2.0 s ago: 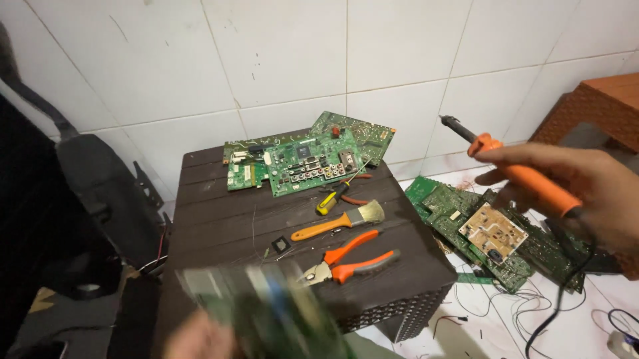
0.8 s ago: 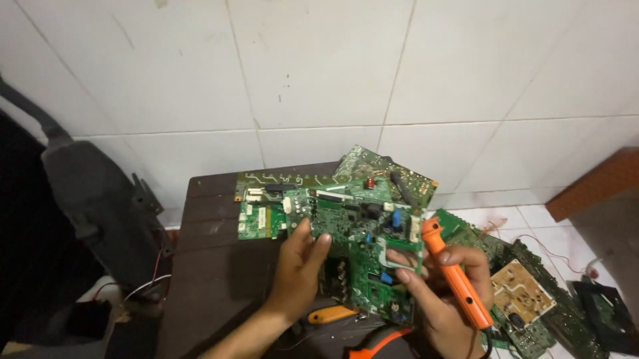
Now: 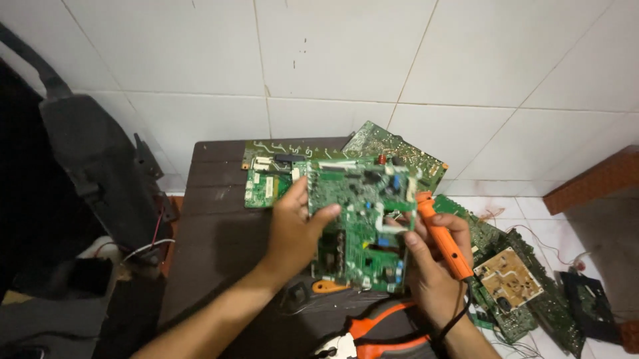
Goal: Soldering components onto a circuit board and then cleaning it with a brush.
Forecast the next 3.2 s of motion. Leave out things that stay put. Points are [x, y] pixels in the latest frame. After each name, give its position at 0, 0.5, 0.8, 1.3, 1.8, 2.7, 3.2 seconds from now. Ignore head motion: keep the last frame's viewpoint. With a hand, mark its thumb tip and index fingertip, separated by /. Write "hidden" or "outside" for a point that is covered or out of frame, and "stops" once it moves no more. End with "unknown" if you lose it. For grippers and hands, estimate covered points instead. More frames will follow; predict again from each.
green circuit board with cutouts and blue capacitors: [359, 227] [349, 216] [353, 211] [340, 199] [360, 220] [317, 243] [323, 244]
orange soldering iron: [433, 221] [428, 219] [443, 221] [432, 240] [427, 262] [417, 324] outside
left hand: [339, 205]/[301, 172] [324, 195]/[285, 175] [342, 211]/[270, 157] [402, 265]/[395, 245] [373, 252]/[369, 249] [290, 283]/[290, 276] [298, 286]/[296, 282]
right hand: [408, 237]/[435, 223] [405, 252]/[430, 222] [420, 248]/[444, 225] [402, 259]/[422, 253] [396, 292]/[420, 289] outside/[405, 351] outside

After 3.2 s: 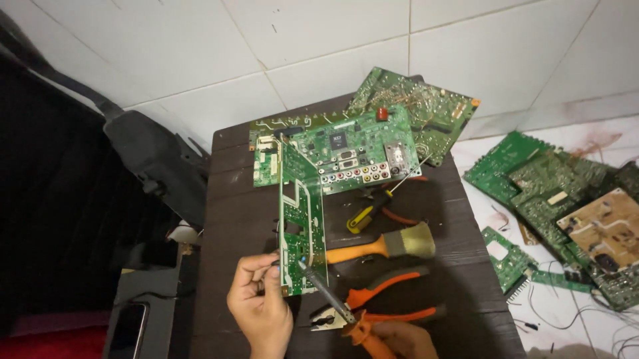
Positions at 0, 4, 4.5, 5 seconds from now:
green circuit board with cutouts and blue capacitors: [302, 221] [315, 219] [322, 216] [322, 216]
orange soldering iron: [365, 337] hidden hidden [413, 323]
left hand: [273, 265]/[275, 261] [300, 260]/[300, 261] [313, 258]/[311, 262] [309, 259]/[309, 263]

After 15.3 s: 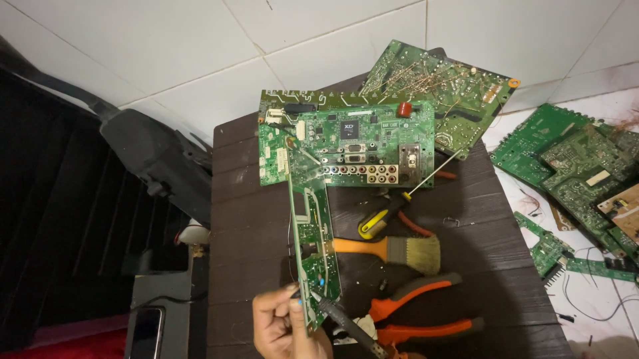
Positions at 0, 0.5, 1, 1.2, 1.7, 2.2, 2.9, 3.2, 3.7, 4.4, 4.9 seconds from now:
green circuit board with cutouts and blue capacitors: [313, 234] [313, 237] [302, 232] [298, 225] [304, 234] [315, 233] stops
orange soldering iron: hidden hidden [479, 300] [459, 293] [428, 308] [430, 323] [432, 316] [433, 308] [436, 305] [438, 306] [434, 296]
left hand: [298, 297]/[293, 294] [323, 302]/[313, 314] [277, 289]/[278, 285] [272, 286]/[274, 281] [287, 289]/[285, 277] [302, 287]/[299, 283] [306, 288]/[303, 287] stops

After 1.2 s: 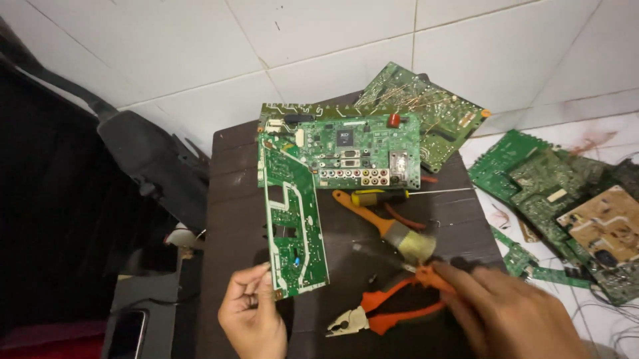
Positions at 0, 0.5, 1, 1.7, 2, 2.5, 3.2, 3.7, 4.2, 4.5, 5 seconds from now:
green circuit board with cutouts and blue capacitors: [294, 219] [300, 225] [310, 225] [311, 226] [312, 227] [313, 227] [313, 226] [313, 227] [311, 226] [304, 225] [312, 226]
orange soldering iron: [435, 279] [408, 290] [410, 304] [412, 299] [413, 290] [415, 284] [417, 284] [414, 274] [400, 255] [396, 257] [399, 250]
left hand: [268, 274]/[270, 270] [283, 274]/[281, 264] [297, 273]/[294, 270] [301, 273]/[298, 272] [303, 273]/[300, 270] [304, 272]/[301, 271] [303, 273]/[300, 272] [301, 274]/[298, 271] [298, 273]/[297, 271] [292, 274]/[293, 271] [298, 273]/[297, 272]
right hand: [449, 303]/[437, 264] [412, 304]/[410, 269] [418, 308]/[420, 281] [419, 308]/[421, 281] [423, 303]/[423, 275] [426, 294]/[422, 269] [427, 294]/[424, 268] [424, 284]/[420, 266] [405, 264]/[399, 246] [403, 265]/[399, 252] [404, 258]/[399, 241]

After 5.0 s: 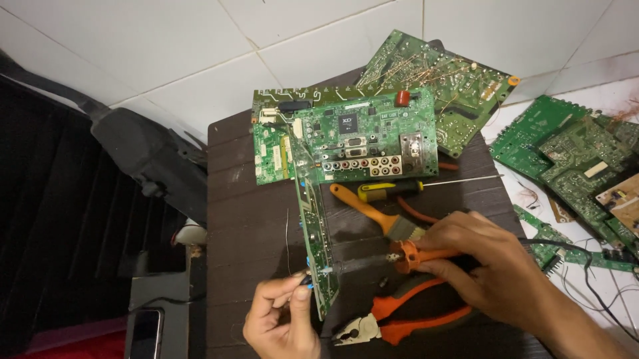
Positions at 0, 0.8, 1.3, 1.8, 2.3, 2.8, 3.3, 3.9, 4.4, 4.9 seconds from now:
orange soldering iron: [414, 256] [413, 255] [417, 243] [425, 242] [426, 241] [426, 246] [434, 255] [463, 285] [409, 334] [402, 340]
right hand: [421, 265]/[415, 246] [418, 263]/[412, 248] [426, 244]/[422, 238] [455, 231]/[438, 247] [457, 237]/[435, 241] [447, 243]/[438, 252] [473, 256]/[445, 261] [490, 317]/[464, 287] [421, 315]/[433, 333] outside/[404, 321]

